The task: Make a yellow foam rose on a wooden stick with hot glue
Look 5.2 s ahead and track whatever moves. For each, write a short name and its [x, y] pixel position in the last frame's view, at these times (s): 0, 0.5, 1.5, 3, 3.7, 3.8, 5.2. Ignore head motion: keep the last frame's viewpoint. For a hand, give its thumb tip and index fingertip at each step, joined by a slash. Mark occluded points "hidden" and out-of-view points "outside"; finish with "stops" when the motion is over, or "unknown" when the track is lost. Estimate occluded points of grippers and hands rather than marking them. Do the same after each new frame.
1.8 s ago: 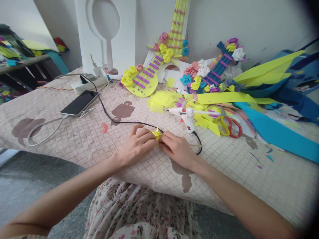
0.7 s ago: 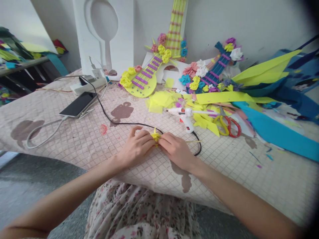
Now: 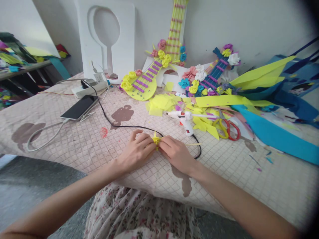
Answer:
yellow foam flower piece: [157, 141] [157, 141] [157, 142] [157, 145] [158, 146] stops
right hand: [161, 148]/[159, 150] [161, 148]/[158, 151] [158, 154]/[161, 156] [160, 152]/[161, 155] [162, 151]/[161, 155] [163, 151]/[161, 155] [159, 159]/[162, 162]

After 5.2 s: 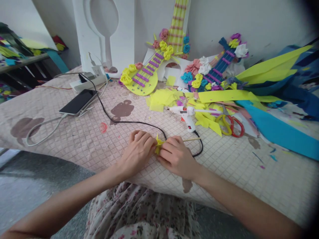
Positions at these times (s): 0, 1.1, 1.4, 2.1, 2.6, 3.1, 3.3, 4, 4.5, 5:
thin wooden stick: [188, 140] [196, 154] [196, 151] [194, 150] [195, 152] [194, 150] [194, 148] [195, 149] [186, 149] [180, 150]
left hand: [154, 145]/[155, 148] [154, 150]/[156, 152] stops
right hand: [160, 156]/[162, 158] [161, 152]/[162, 154] [162, 151]/[162, 154] [163, 151]/[163, 154] [162, 151]/[162, 154] [162, 151]/[162, 154] [161, 151]/[163, 155] [163, 151]/[163, 155] [165, 151]/[163, 151] [184, 152]/[183, 154]

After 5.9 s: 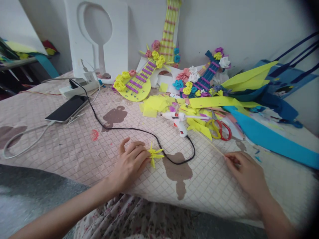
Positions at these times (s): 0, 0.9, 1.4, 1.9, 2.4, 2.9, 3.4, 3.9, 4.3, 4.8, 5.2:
thin wooden stick: [213, 145] [192, 136] stops
white hot glue gun: [179, 120] [179, 119] [180, 133] [182, 151] [182, 151] [182, 152] [182, 153] [182, 153] [185, 152] stops
left hand: [150, 157]/[151, 158] [148, 156]/[150, 158] [147, 157]/[151, 157] [146, 157]/[151, 157] [146, 158]/[151, 156] [146, 157]/[151, 157] [148, 156]/[151, 157] [149, 155]/[151, 157] [148, 155]/[150, 156] [150, 153]/[151, 154] [147, 154]/[151, 148]
right hand: [226, 158]/[226, 158] [176, 128]/[178, 130] unknown

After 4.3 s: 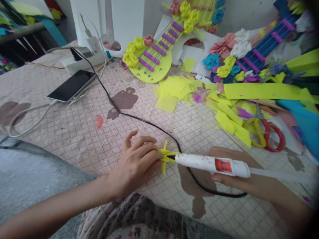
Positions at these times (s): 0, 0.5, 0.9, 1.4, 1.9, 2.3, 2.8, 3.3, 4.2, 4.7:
yellow foam flower piece: [164, 155] [166, 155] [165, 154] [165, 152] [165, 153] [166, 149] [184, 137] [188, 131] [183, 132] [178, 125]
white hot glue gun: [215, 165] [215, 162] [215, 162] [217, 157] [226, 122] [223, 122] [230, 123] stops
left hand: [161, 159]/[163, 160] [163, 155]/[164, 157] [159, 156]/[165, 149] [159, 155]/[166, 148] [156, 154]/[162, 146] [156, 151]/[163, 143] [174, 140]/[183, 131] [184, 136]/[188, 124] [183, 139]/[181, 125] [179, 131]/[177, 117]
right hand: [209, 176]/[220, 174] [208, 174]/[219, 174] [208, 173]/[217, 172] [209, 168]/[211, 167] [217, 133]/[217, 134] [227, 137]/[229, 129] [190, 149]/[196, 122] [190, 137]/[194, 119] [185, 139]/[189, 123] [190, 138]/[191, 124]

